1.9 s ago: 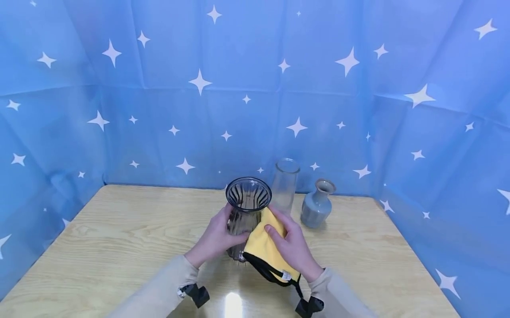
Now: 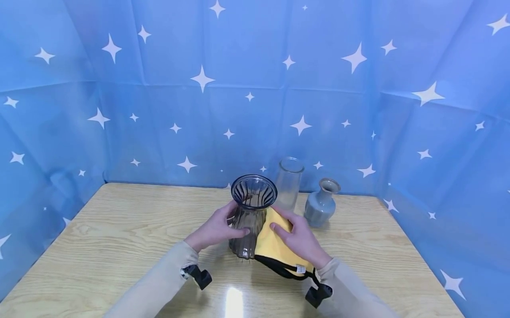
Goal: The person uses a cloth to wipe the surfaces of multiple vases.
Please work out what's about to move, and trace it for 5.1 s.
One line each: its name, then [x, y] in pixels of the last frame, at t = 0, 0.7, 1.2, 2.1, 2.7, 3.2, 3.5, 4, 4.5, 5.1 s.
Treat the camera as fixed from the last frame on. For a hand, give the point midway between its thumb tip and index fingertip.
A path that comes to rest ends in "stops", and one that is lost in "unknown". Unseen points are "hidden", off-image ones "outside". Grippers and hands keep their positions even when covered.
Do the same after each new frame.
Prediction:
yellow cloth with black trim: [280, 246] [288, 231] [280, 245] [279, 279] [280, 278] [282, 246] [283, 234] [283, 244] [284, 272] [289, 273]
right hand: [277, 215] [291, 194] [281, 211] [274, 246] [277, 245] [280, 214] [288, 197] [283, 213] [278, 240] [285, 237]

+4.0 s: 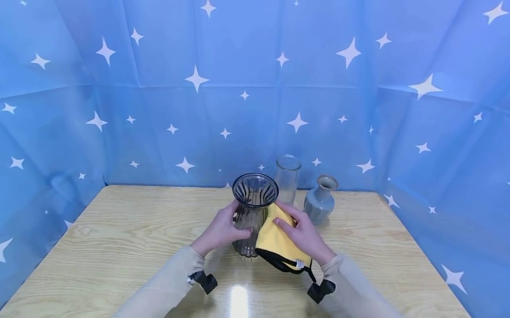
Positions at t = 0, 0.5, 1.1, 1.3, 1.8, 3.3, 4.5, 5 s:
dark ribbed glass vase: [252, 216] [253, 216] [253, 216] [253, 215] [245, 208] [181, 178] [175, 174] [175, 174]
yellow cloth with black trim: [281, 241] [283, 269] [288, 270] [292, 267] [307, 273] [326, 271] [330, 270] [333, 275]
left hand: [258, 215] [258, 214] [258, 213] [258, 213] [250, 207] [184, 174] [208, 208] [256, 212]
right hand: [280, 211] [276, 237] [283, 235] [287, 232] [300, 237] [321, 233] [327, 231] [332, 236]

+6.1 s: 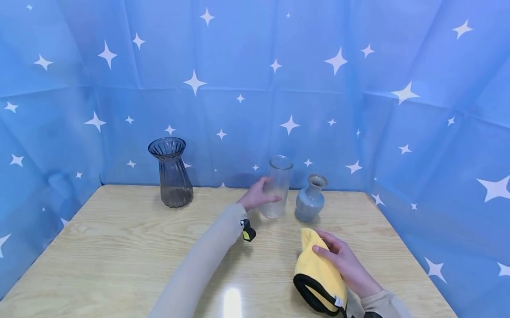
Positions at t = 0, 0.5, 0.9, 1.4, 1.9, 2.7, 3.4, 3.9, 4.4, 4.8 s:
clear glass vase: [277, 187] [268, 196] [258, 205] [249, 209] stops
yellow cloth with black trim: [320, 275] [306, 264] [293, 247] [280, 220] [272, 230] [271, 260] [271, 263] [269, 256] [269, 232] [272, 232]
left hand: [283, 188] [275, 199] [265, 207] [256, 215] [255, 214] [255, 214] [254, 215] stops
right hand: [318, 238] [305, 230] [295, 214] [284, 188] [274, 200] [267, 231] [266, 234] [267, 226] [271, 199] [271, 202]

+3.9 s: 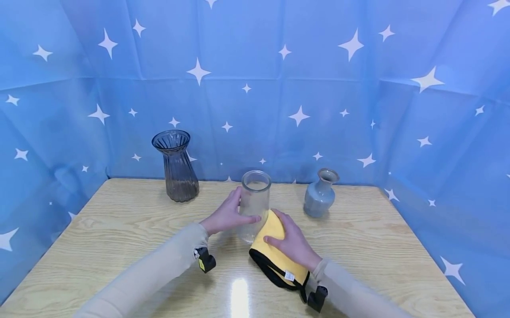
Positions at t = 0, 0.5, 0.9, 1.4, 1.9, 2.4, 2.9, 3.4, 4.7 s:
yellow cloth with black trim: [277, 253] [277, 229] [280, 230] [279, 256] [279, 263] [281, 249] [283, 225] [275, 231] [277, 256]
right hand: [275, 223] [279, 195] [279, 198] [275, 223] [273, 232] [276, 216] [277, 193] [278, 197] [271, 225]

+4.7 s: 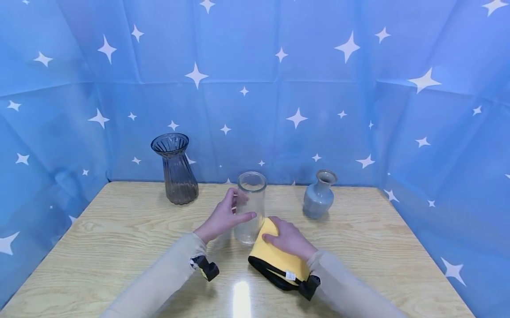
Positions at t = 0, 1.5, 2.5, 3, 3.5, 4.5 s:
yellow cloth with black trim: [276, 258] [278, 258] [275, 256] [278, 234] [277, 229] [275, 263]
right hand: [270, 227] [273, 225] [272, 225] [273, 200] [272, 195] [271, 231]

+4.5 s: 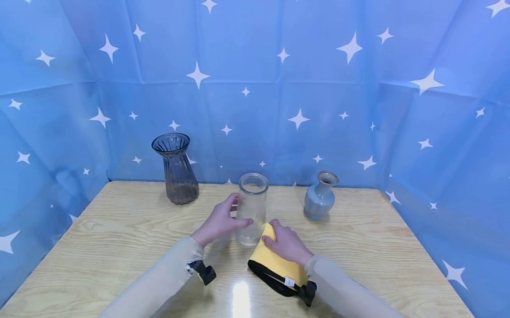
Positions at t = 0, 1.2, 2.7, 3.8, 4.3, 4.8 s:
yellow cloth with black trim: [276, 264] [280, 225] [279, 260] [286, 225] [281, 238] [282, 263]
right hand: [271, 232] [274, 190] [275, 231] [279, 193] [278, 207] [276, 233]

